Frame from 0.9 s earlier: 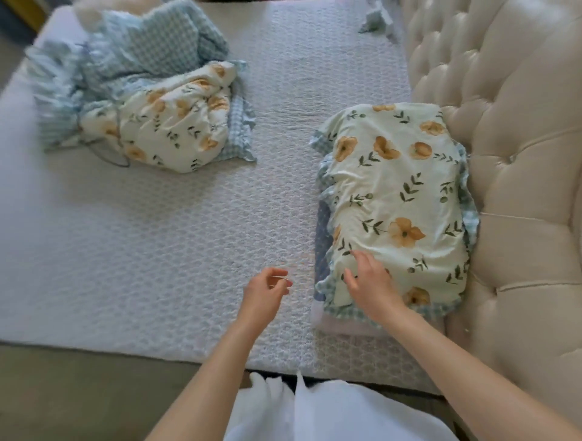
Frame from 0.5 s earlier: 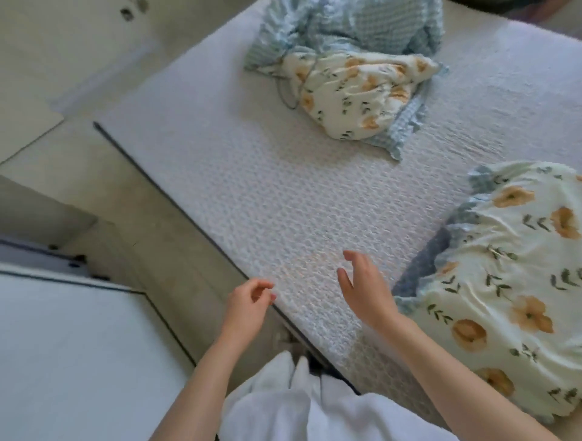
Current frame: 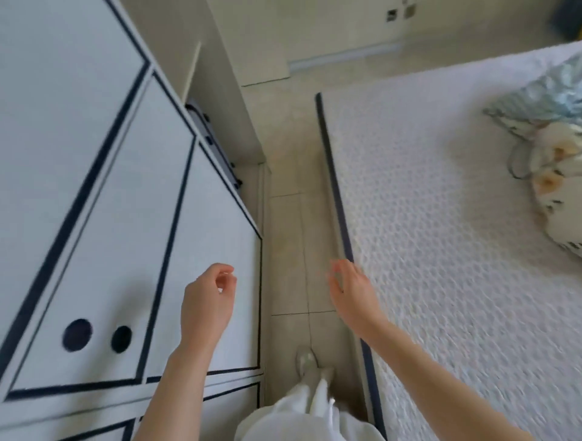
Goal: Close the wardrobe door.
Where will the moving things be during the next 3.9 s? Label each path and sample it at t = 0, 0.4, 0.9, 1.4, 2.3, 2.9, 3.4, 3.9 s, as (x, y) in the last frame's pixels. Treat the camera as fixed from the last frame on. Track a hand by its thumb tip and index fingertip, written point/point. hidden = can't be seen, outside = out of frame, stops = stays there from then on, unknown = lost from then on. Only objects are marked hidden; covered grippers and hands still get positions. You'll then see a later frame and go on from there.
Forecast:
white sliding wardrobe door with black trim: (86, 195) (86, 195) (39, 177) (55, 151) (108, 73) (124, 52) (130, 43) (134, 44)
left hand: (228, 275)/(235, 272) (138, 196)/(139, 175) (102, 174)/(79, 133) (120, 145)/(100, 107) (166, 63)/(155, 27) (177, 32)/(166, 4) (181, 25)/outside (182, 19)/outside
right hand: (332, 273)/(332, 263) (210, 180)/(208, 176) (123, 103)/(147, 98) (133, 86)/(154, 83) (171, 18)/(180, 22) outside/(189, 1) outside outside

